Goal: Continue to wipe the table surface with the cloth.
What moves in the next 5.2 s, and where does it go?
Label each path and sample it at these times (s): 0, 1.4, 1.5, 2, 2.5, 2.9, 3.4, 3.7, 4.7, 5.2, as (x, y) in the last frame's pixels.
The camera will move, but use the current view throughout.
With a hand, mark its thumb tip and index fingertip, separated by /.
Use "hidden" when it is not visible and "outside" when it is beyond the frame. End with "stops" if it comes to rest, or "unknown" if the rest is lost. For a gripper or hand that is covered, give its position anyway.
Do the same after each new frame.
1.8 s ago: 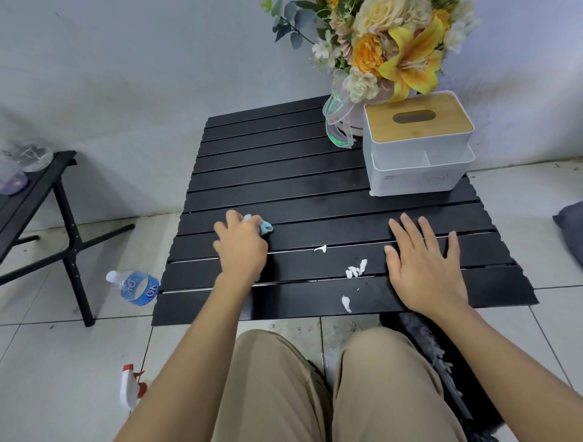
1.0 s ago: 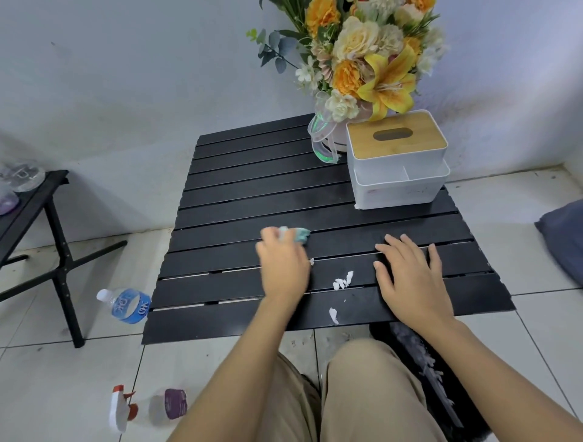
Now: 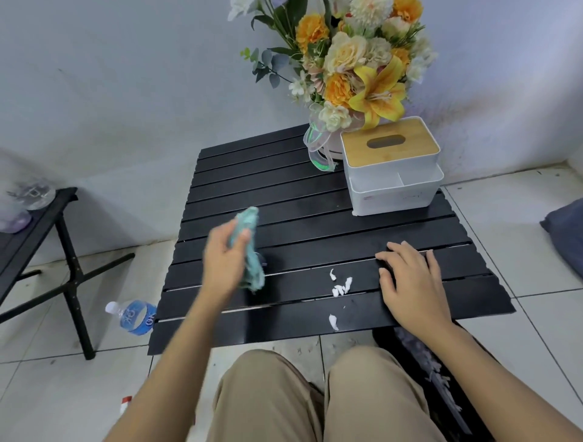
teal cleaning cloth: (250, 250) (295, 288) (292, 274) (376, 268) (389, 264) (399, 237) (454, 255) (466, 255) (429, 261) (399, 239)
cluster of white paper scraps: (342, 288) (342, 288) (342, 288) (376, 275) (410, 285) (410, 285) (410, 285) hidden hidden hidden
left hand: (246, 231)/(250, 232) (290, 270)/(289, 270) (287, 282)/(279, 271) (376, 276)/(360, 264) (382, 273)/(370, 257) (382, 245)/(377, 229) (422, 257)/(429, 241) (435, 263)/(444, 249) (414, 275)/(414, 258) (386, 243)/(381, 230)
right hand: (386, 270)/(378, 258) (455, 287)/(449, 271) (455, 286)/(448, 271) (485, 279)/(485, 256) (482, 277)/(488, 254) (487, 277)/(491, 254) (488, 276)/(486, 255) (492, 278)/(484, 256) (494, 275)/(484, 254) (498, 277)/(485, 252)

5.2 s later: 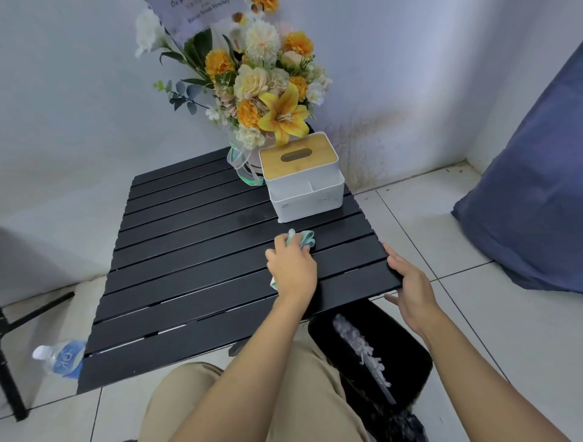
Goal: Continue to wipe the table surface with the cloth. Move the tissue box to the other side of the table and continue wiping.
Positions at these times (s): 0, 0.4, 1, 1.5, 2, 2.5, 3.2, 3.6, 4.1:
teal cleaning cloth: (305, 240) (376, 241) (294, 265) (346, 278) (307, 272) (307, 272) (307, 272) (307, 272) hidden
white tissue box with wooden lid: (302, 177) (302, 177) (302, 177) (302, 177) (302, 177) (299, 175) (249, 187) (182, 192) (176, 172)
left hand: (301, 245)/(298, 235) (366, 250)/(374, 237) (299, 285)/(289, 270) (336, 263)/(342, 251) (313, 259)/(304, 246) (267, 169)/(258, 176) (210, 188)/(229, 191) (145, 195)/(165, 196) (148, 176)/(164, 177)
right hand: (390, 261)/(380, 242) (387, 258)/(379, 244) (388, 256)/(379, 243) (383, 248)/(380, 234) (326, 256)/(324, 242) (328, 162)/(340, 166) (273, 179)/(277, 173) (210, 186)/(209, 176) (198, 162)/(203, 158)

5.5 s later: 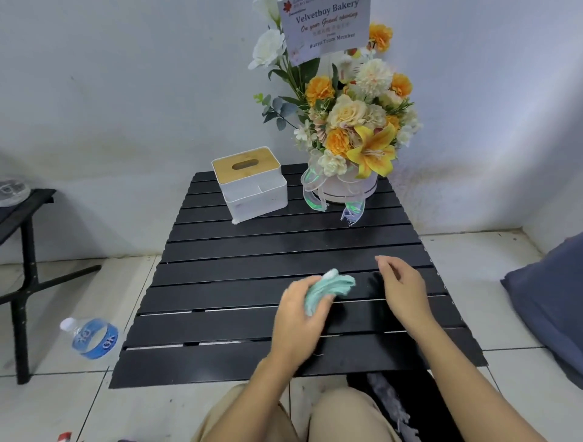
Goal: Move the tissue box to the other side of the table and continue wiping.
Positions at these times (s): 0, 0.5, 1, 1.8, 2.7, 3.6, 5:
teal cleaning cloth: (326, 289) (219, 221) (238, 233) (241, 231) (350, 207) (360, 205) (373, 209)
left hand: (331, 296)/(327, 280) (219, 226)/(211, 215) (239, 243)/(234, 228) (239, 241)/(229, 231) (341, 211)/(334, 199) (352, 210)/(345, 204) (363, 210)/(359, 205)
right hand: (382, 261)/(374, 258) (275, 257)/(287, 238) (275, 256)/(287, 237) (370, 263)/(381, 246) (407, 260)/(421, 242) stops

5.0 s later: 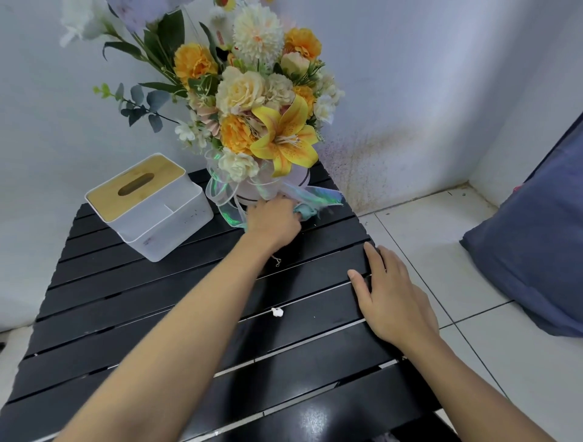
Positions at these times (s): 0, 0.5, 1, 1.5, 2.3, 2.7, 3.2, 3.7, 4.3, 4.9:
teal cleaning cloth: (304, 211) (306, 212) (304, 214) (321, 220) (287, 233) (279, 223) (298, 231) (303, 273) (269, 236) (267, 334)
left hand: (295, 213)/(292, 206) (302, 216)/(296, 206) (302, 220)/(297, 211) (320, 224)/(322, 213) (308, 216)/(314, 209) (265, 225)/(270, 218) (307, 211)/(311, 207) (315, 255)/(329, 244) (264, 214)/(262, 212) (263, 307)/(259, 284)
right hand: (355, 267)/(369, 238) (354, 267)/(369, 238) (354, 267)/(369, 237) (354, 265)/(369, 236) (354, 266)/(370, 237) (354, 267)/(369, 237) (354, 266)/(368, 237) (359, 265)/(369, 238) (358, 265)/(370, 239) (393, 299)/(398, 272)

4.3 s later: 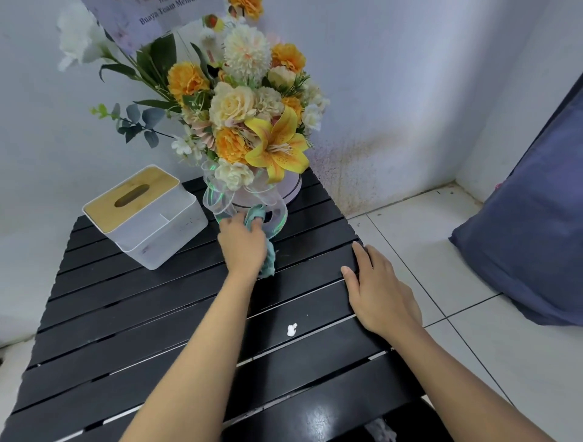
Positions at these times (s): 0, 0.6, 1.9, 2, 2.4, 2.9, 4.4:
teal cleaning cloth: (262, 241) (264, 334) (333, 299) (382, 346) (335, 265) (342, 251) (312, 385)
left hand: (257, 220)/(255, 218) (259, 308)/(254, 287) (332, 314)/(326, 289) (378, 363)/(382, 330) (335, 272)/(330, 253) (345, 256)/(336, 238) (295, 353)/(284, 324)
right hand: (347, 264)/(359, 239) (381, 295)/(385, 269) (408, 328)/(397, 302) (407, 327)/(399, 302) (411, 325)/(399, 304) (411, 326)/(397, 301) (320, 345)/(310, 320)

